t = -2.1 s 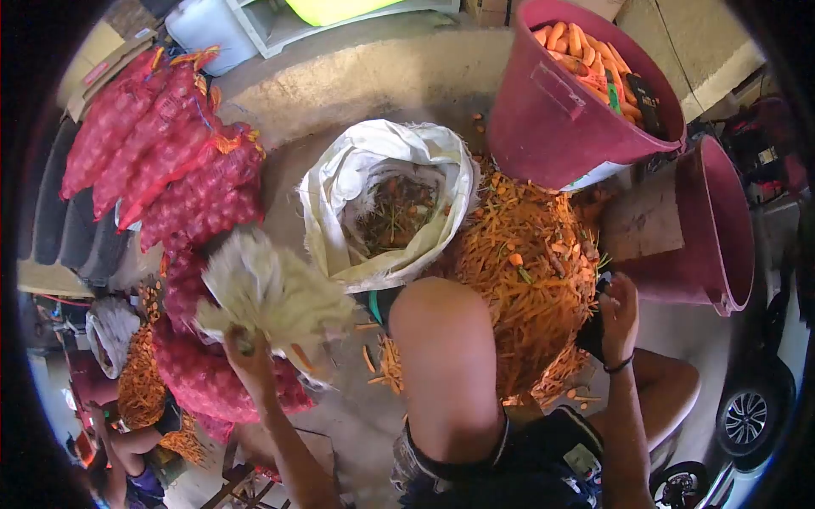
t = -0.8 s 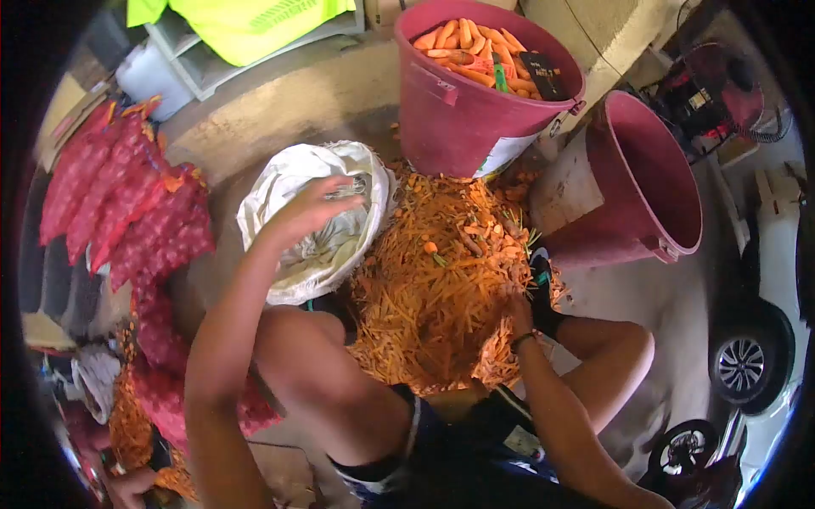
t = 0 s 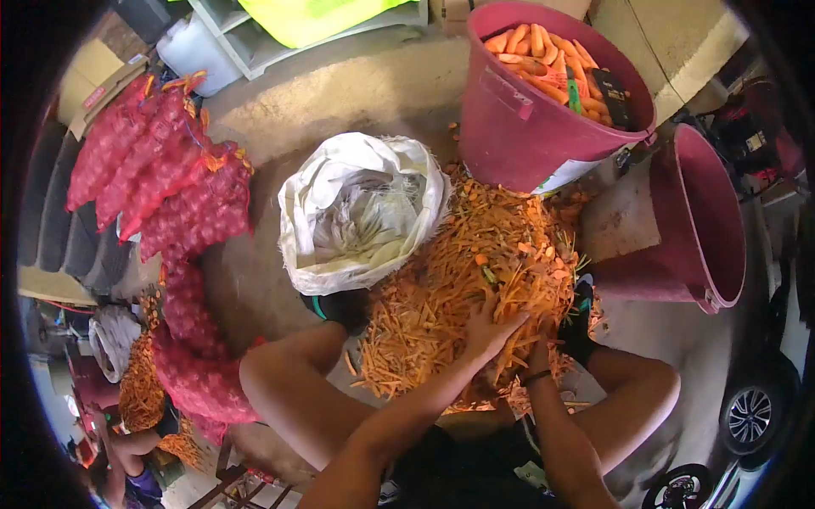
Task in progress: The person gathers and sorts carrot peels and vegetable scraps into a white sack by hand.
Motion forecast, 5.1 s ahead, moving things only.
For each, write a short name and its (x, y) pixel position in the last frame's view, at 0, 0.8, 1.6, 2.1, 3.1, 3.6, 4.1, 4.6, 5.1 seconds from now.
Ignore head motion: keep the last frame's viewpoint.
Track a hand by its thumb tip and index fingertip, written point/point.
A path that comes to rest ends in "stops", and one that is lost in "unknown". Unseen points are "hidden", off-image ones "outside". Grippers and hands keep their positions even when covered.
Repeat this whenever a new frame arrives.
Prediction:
bunch of carrot peels: (520, 299) (409, 163) (363, 222) (363, 222) (363, 222) (363, 222) hidden hidden hidden
bunch of carrot peels: hidden hidden hidden (469, 352) (494, 338) (424, 218) (366, 221) stops
left hand: (524, 318)/(496, 298) (390, 175)/(385, 136) (345, 258)/(344, 219) (418, 341)/(412, 346) (460, 321)/(476, 320) (357, 192)/(383, 193) (307, 178)/(303, 165) (315, 292)/(330, 248) (473, 300)/(436, 287)
right hand: (546, 319)/(525, 317) (435, 192)/(426, 175) (460, 258)/(459, 256) (538, 355)/(533, 362) (552, 342)/(525, 327) (470, 233)/(453, 214) (414, 217)/(436, 191) (436, 231)/(442, 214) (584, 276)/(586, 275)

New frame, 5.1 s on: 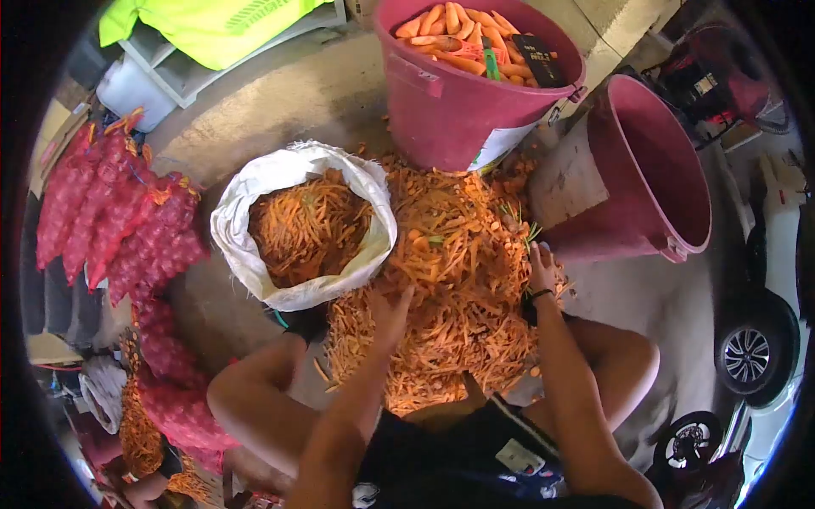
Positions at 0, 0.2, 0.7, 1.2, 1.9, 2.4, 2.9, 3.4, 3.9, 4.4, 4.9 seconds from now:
white woven sack: (303, 227) (303, 227) (303, 227) (303, 227) (303, 227) (303, 227) (290, 216) (301, 217) stops
bunch of carrot peels: hidden hidden (436, 256) (441, 284) (406, 252) (305, 218) stops
bunch of carrot peels: hidden hidden hidden hidden hidden hidden hidden hidden (450, 206) (451, 207) (479, 226)
left hand: (415, 287)/(380, 280) (403, 289)/(390, 300) (402, 266)/(417, 276) (415, 270)/(433, 278) (340, 222)/(382, 225) (267, 204)/(264, 199) (243, 212)/(239, 193) (387, 184)/(386, 175) (437, 175)/(412, 165) (455, 203)/(439, 199) (486, 219)/(472, 201)
right hand: (533, 244)/(537, 243) (489, 212)/(501, 200) (450, 223)/(475, 214) (469, 264)/(472, 268) (452, 235)/(413, 221) (317, 227)/(333, 216) (285, 188)/(286, 171) (493, 211)/(504, 202) (481, 197)/(499, 195) (466, 224)/(478, 219) (514, 233)/(498, 225)

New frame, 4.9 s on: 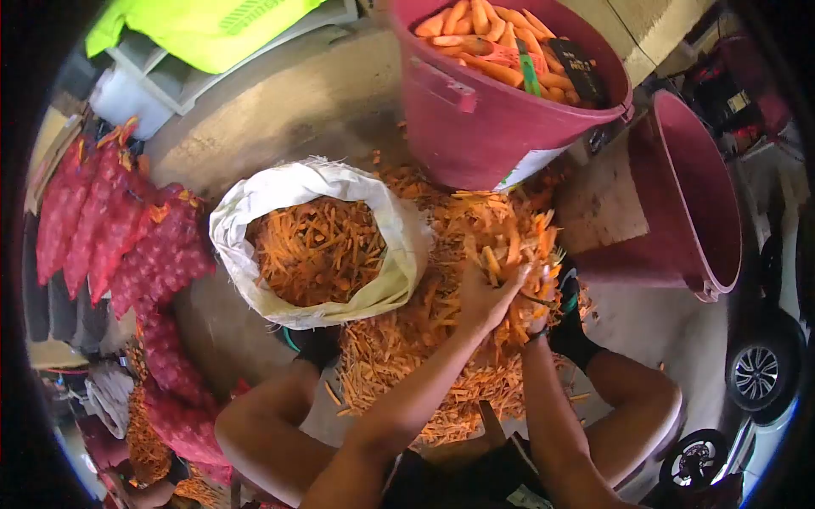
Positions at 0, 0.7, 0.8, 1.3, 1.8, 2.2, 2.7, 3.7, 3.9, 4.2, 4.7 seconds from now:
white woven sack: (318, 243) (318, 243) (318, 243) (293, 230) (301, 229) (301, 229) (301, 229) (301, 229) (301, 229) (312, 235) (291, 236)
bunch of carrot peels: (509, 261) (308, 219) (305, 233) (302, 234) (302, 234) (302, 234) (302, 234) hidden hidden hidden hidden
bunch of carrot peels: hidden hidden hidden hidden hidden (472, 327) (469, 322) (315, 214) (302, 220) (307, 236) (298, 238)
left hand: (524, 267)/(507, 241) (284, 233)/(278, 213) (265, 229)/(263, 221) (246, 203)/(244, 193) (364, 274)/(366, 281) (451, 297)/(417, 275) (469, 305)/(444, 289) (274, 217)/(274, 201) (250, 215)/(239, 199) (232, 223)/(228, 226) (193, 229)/(192, 219)
right hand: (547, 271)/(530, 261) (315, 262)/(326, 228) (314, 264)/(324, 232) (271, 198)/(266, 186) (492, 284)/(505, 269) (524, 340)/(511, 342) (504, 325)/(484, 334) (316, 217)/(334, 206) (304, 233)/(337, 215) (295, 242)/(321, 218) (284, 192)/(276, 178)

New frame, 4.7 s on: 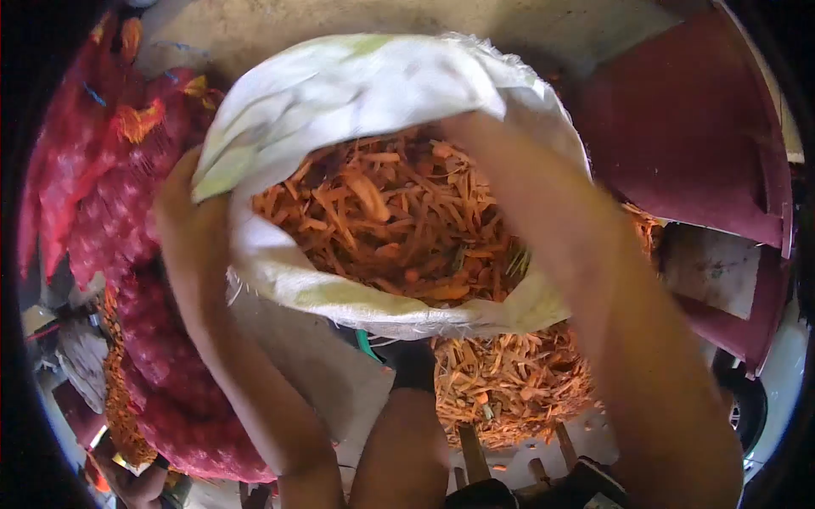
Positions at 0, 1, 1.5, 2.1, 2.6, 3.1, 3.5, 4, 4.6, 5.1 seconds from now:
bunch of carrot peels: hidden hidden (523, 396) (537, 370) (576, 364) (660, 359) (496, 194) (413, 196) stops
left hand: (225, 172)/(221, 143) (497, 397)/(483, 395) (497, 410)/(500, 404) (518, 384)/(524, 384) (590, 397)/(580, 392) (694, 412)/(667, 371) (534, 283)/(498, 214) (342, 155)/(284, 109) (547, 419)/(521, 396) (628, 327)/(600, 283)
right hand: (410, 114)/(396, 86) (597, 386)/(586, 381) (597, 385)/(591, 377) (582, 371)/(569, 377) (600, 378)/(586, 382) (676, 386)/(665, 380) (513, 226)/(506, 213) (383, 124)/(374, 98) (621, 370)/(614, 363) (608, 340)/(596, 338)

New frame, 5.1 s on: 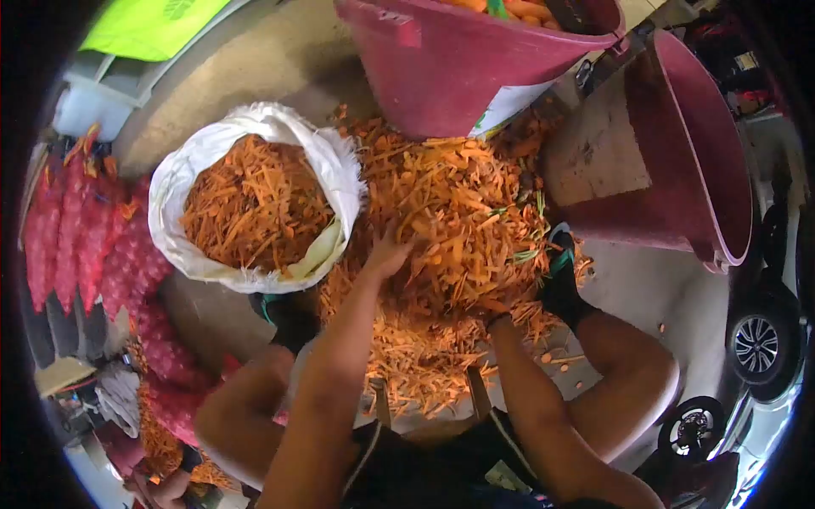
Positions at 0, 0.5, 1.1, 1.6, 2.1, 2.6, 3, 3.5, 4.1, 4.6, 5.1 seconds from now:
bunch of carrot peels: (448, 267) (465, 273) (431, 288) (247, 194) (257, 203) (256, 196) (256, 196) (256, 196) (256, 196) (256, 196) hidden
bunch of carrot peels: hidden hidden hidden hidden hidden hidden (414, 309) (412, 284) (437, 306) (440, 336) (296, 213)
left hand: (426, 246)/(396, 218) (447, 262)/(416, 255) (388, 301)/(392, 265) (190, 208)/(184, 192) (162, 233)/(164, 227) (184, 265)/(182, 248) (331, 296)/(334, 278) (366, 272)/(349, 262) (411, 312)/(420, 311) (402, 372)/(418, 362) (209, 279)/(242, 275)
right hand: (497, 279)/(491, 282) (466, 289)/(462, 291) (431, 315)/(415, 290) (276, 204)/(288, 178) (216, 225)/(195, 219) (354, 224)/(360, 227) (501, 316)/(503, 315) (475, 286)/(480, 298) (482, 300)/(473, 304) (494, 351)/(475, 341) (335, 218)/(319, 217)

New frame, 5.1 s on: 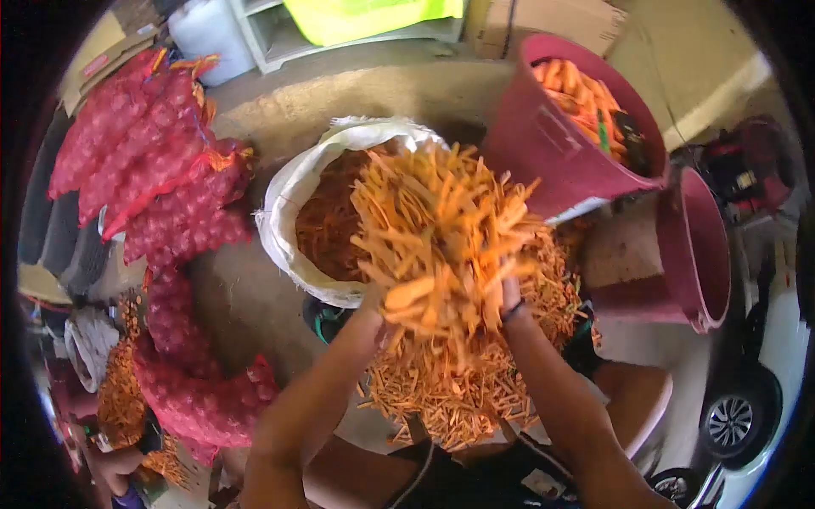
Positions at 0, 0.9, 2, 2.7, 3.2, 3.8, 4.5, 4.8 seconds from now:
bunch of carrot peels: (439, 239) (358, 209) (355, 217) (355, 217) (355, 217) hidden hidden hidden
bunch of carrot peels: hidden hidden (432, 412) (470, 369) (469, 277) (352, 215) stops
bunch of carrot peels: hidden hidden hidden hidden hidden (472, 390) (467, 370) (478, 350)
left hand: (389, 260)/(411, 269) (271, 203)/(266, 196) (427, 351)/(409, 355) (473, 361)/(460, 359) (449, 275)/(450, 288) (453, 372)/(455, 375) (442, 351)/(450, 353) (458, 335)/(461, 341)
right hand: (496, 251)/(472, 247) (304, 230)/(305, 211) (496, 411)/(483, 418) (493, 372)/(474, 375) (488, 270)/(476, 270) (495, 377)/(487, 381) (493, 348)/(483, 350) (508, 345)/(497, 346)

